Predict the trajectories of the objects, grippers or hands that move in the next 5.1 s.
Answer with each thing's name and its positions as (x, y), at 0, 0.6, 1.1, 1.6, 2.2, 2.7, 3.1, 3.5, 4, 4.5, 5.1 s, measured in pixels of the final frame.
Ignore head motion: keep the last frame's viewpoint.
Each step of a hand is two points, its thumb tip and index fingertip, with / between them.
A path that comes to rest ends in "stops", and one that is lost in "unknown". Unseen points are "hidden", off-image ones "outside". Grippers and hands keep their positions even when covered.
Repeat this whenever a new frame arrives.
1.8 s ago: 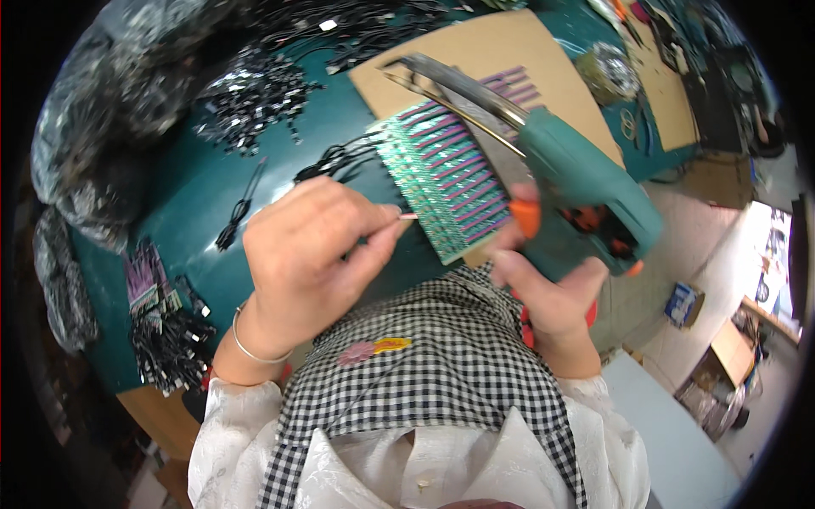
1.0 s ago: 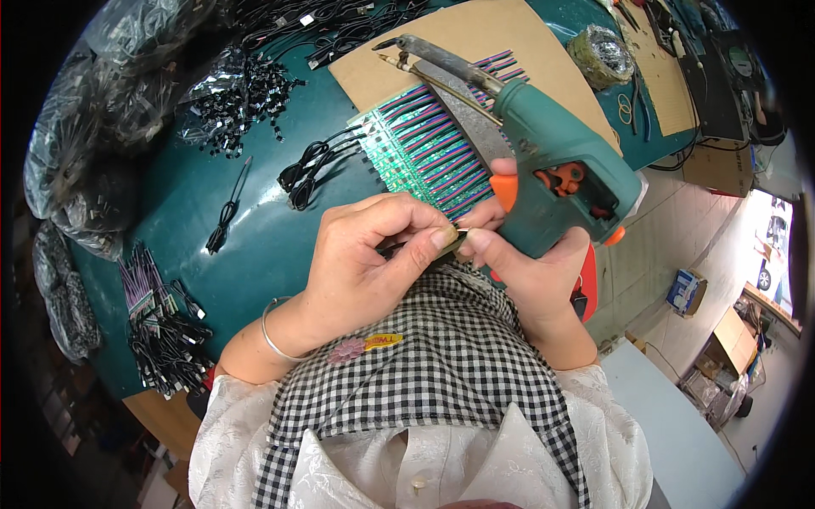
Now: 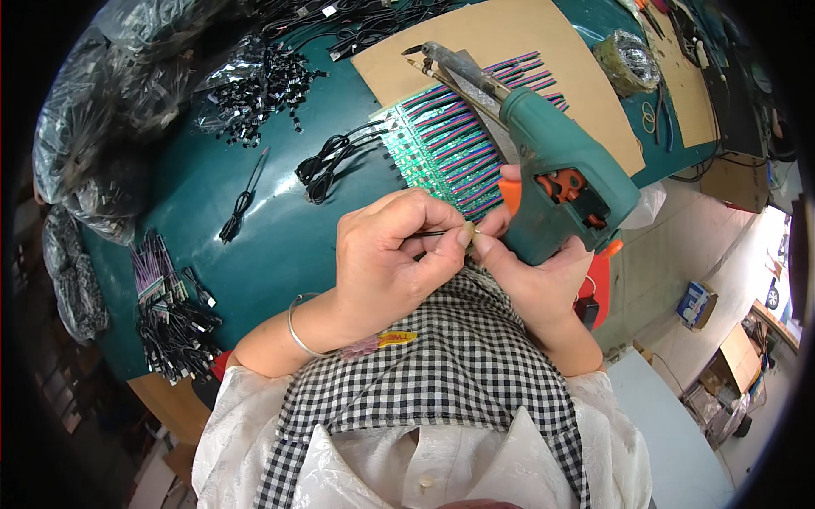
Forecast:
green soldering gun: (554, 149) (582, 203) (556, 196) (562, 193) (578, 199) (566, 201) (569, 198) (563, 197) (588, 187) (734, 204) (696, 178)
coiled black USB cable: (423, 235) (373, 140) (373, 138) (374, 139) (374, 143) (374, 144) (377, 144) (375, 146) (375, 142) (359, 153) (321, 185)
left hand: (461, 230)/(457, 227) (392, 137)/(387, 140) (390, 134)/(383, 138) (389, 135)/(384, 138) (393, 140)/(385, 142) (397, 141)/(387, 141) (396, 143)/(388, 142) (393, 140)/(385, 142) (395, 137)/(386, 136) (381, 143)/(372, 142) (244, 200)/(230, 203)
right hand: (481, 239)/(514, 169) (542, 276)/(561, 221) (528, 270)/(541, 235) (526, 271)/(543, 229) (544, 275)/(556, 221) (534, 277)/(548, 236) (538, 275)/(553, 229) (533, 278)/(548, 226) (558, 264)/(571, 204) (703, 242)/(702, 196) (644, 210)/(676, 182)

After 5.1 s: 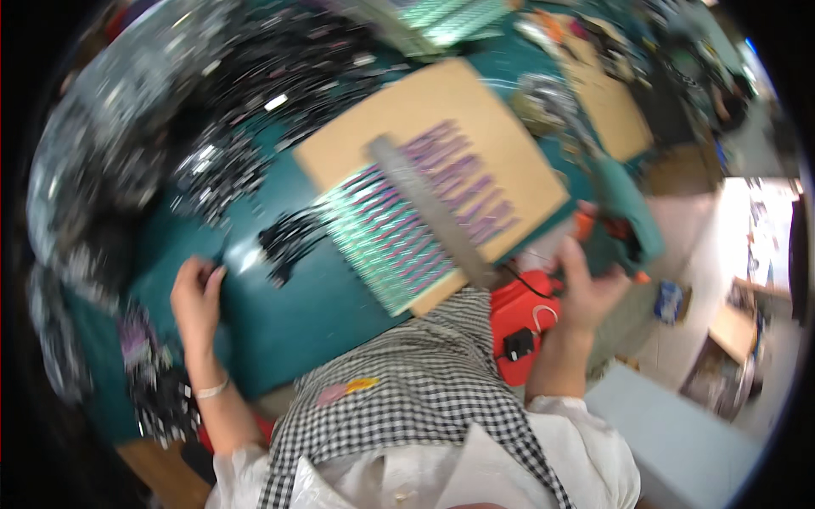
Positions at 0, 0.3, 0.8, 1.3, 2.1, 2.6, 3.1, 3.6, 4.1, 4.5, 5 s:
green soldering gun: (614, 197) (584, 212) (466, 197) (469, 207) (454, 215) (508, 248) (484, 254) (492, 250) (509, 247) (506, 255) (493, 261)
coiled black USB cable: (209, 275) (216, 269) (324, 306) (376, 298) (350, 304) (322, 223) (324, 223) (326, 223) (329, 225) (331, 231) (328, 225)
left hand: (221, 273)/(209, 275) (228, 255)/(223, 256) (353, 294)/(359, 291) (389, 293)/(384, 288) (385, 290)/(380, 292) (336, 218)/(330, 220) stops
right hand: (567, 239)/(595, 206) (535, 273)/(555, 222) (410, 291)/(431, 221) (420, 289)/(430, 257) (416, 300)/(428, 239) (474, 316)/(485, 260) (465, 318)/(472, 290) (473, 316)/(481, 274) (485, 316)/(499, 264) (488, 322)/(497, 273) (478, 325)/(484, 286)

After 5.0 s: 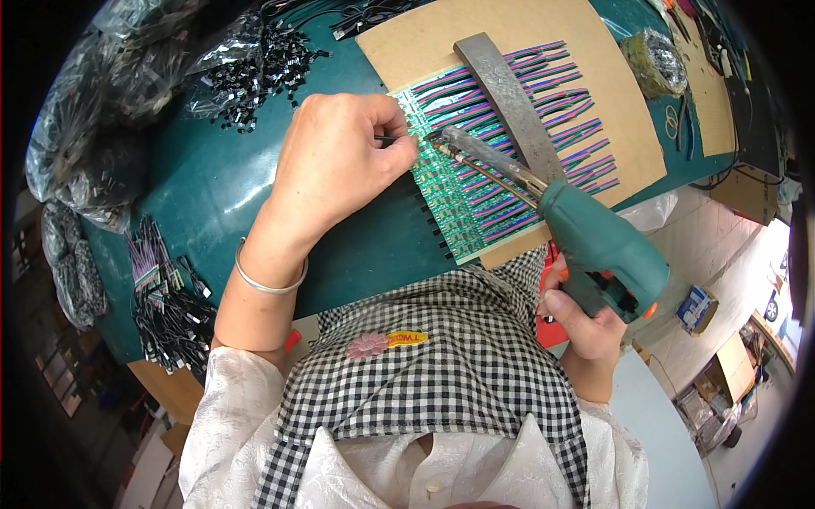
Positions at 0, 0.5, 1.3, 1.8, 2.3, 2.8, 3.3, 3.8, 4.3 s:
green soldering gun: (583, 227) (609, 222) (668, 218) (678, 241) (670, 255) (690, 260) (693, 244) (676, 225) (675, 221)
coiled black USB cable: (385, 139) (391, 138) (316, 175) hidden hidden hidden hidden hidden hidden
bunch of black USB cables: hidden hidden outside outside outside outside (97, 69) (200, 175) (195, 171)
left hand: (403, 136)/(391, 134) (401, 141)/(395, 138) (353, 53)/(340, 45) outside outside outside unknown
right hand: (548, 297)/(566, 253) (558, 293)/(581, 244) (613, 281)/(634, 227) (625, 299)/(647, 248) (623, 305)/(644, 260) (639, 304)/(659, 260) (634, 288)/(654, 239) (613, 283)/(637, 223) (609, 283)/(634, 222)

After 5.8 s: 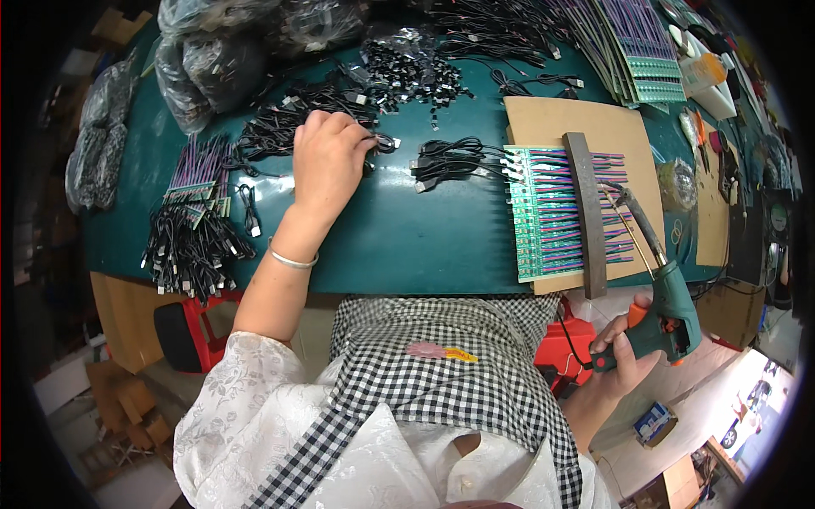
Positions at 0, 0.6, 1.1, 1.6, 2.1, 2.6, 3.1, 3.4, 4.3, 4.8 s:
green soldering gun: (671, 295) (645, 262) (617, 267) (635, 256) (626, 245) (637, 289) (615, 291) (610, 290) (614, 287) (632, 287)
coiled black USB cable: (367, 162) (431, 217) (492, 271) (494, 261) (502, 269) (492, 178) (492, 184) stops
left hand: (368, 138)/(366, 132) (480, 211)/(484, 204) (545, 278)/(547, 272) (528, 270)/(530, 265) (535, 278)/(535, 273) (515, 184)/(508, 180) (515, 187)/(509, 184) stops
right hand: (623, 333)/(642, 296) (578, 306)/(610, 261) (549, 281)/(583, 253) (562, 287)/(602, 249) (558, 282)/(591, 244) (601, 331)/(624, 293) (576, 334)/(597, 304) (574, 331)/(593, 303) (579, 327)/(599, 302) (598, 326)/(617, 295)

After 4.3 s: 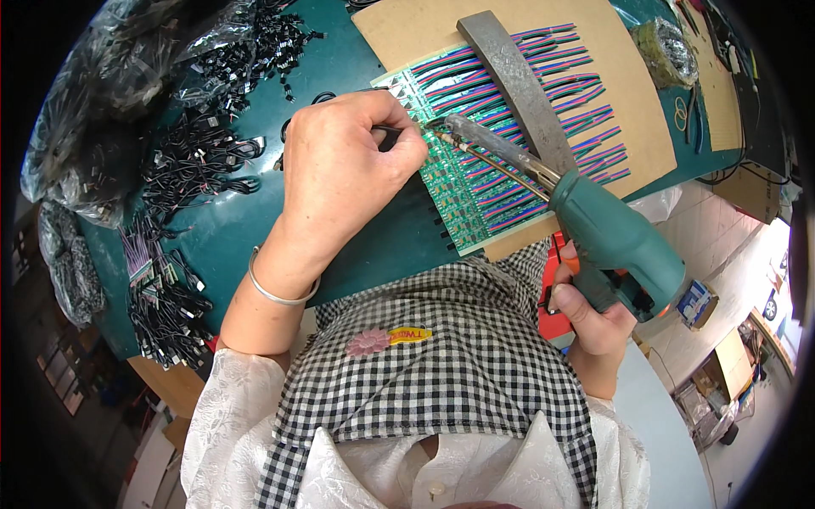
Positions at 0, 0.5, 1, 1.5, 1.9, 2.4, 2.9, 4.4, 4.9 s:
green soldering gun: (599, 223) (625, 223) (620, 236) (607, 232) (612, 233) (652, 235) (664, 216) (636, 206) (607, 156)
coiled black USB cable: (387, 135) (389, 133) (387, 141) (388, 140) (391, 140) (409, 151) (334, 181) stops
coiled black USB cable: hidden hidden hidden hidden hidden hidden hidden (407, 213) (445, 254)
left hand: (406, 130)/(399, 128) (406, 130)/(400, 131) (415, 133)/(404, 130) (410, 137)/(402, 135) (413, 138)/(405, 134) (415, 138)/(410, 134) (226, 141)/(226, 124) (452, 204)/(465, 192) (489, 250)/(496, 241)
right hand: (556, 290)/(580, 248) (578, 296)/(607, 231) (573, 306)/(601, 246) (562, 307)/(593, 248) (562, 306)/(591, 245) (596, 299)/(622, 237) (607, 289)/(635, 227) (566, 281)/(609, 213) (525, 248)/(558, 185)

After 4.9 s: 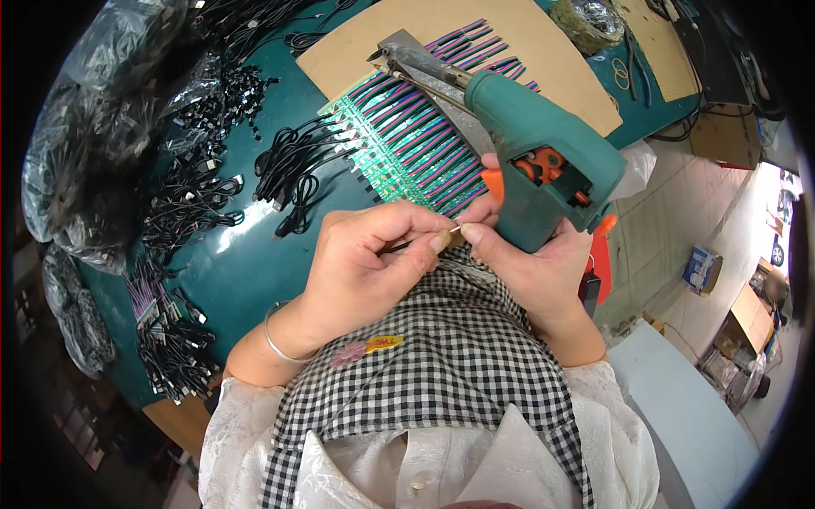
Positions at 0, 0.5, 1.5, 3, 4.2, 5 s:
green soldering gun: (528, 125) (537, 125) (573, 190) (544, 200) (582, 176) (585, 190)
coiled black USB cable: (397, 247) (399, 245) (333, 156) (348, 147) (354, 146) (347, 152)
left hand: (437, 237)/(444, 229) (441, 239)/(438, 228) (356, 149)/(348, 146) (356, 147)/(352, 139) (352, 144)/(351, 137) (348, 152)/(349, 147)
right hand: (470, 228)/(490, 164) (471, 228)/(493, 156) (532, 275)/(556, 203) (516, 276)/(527, 239) (543, 260)/(559, 199) (553, 272)/(570, 205)

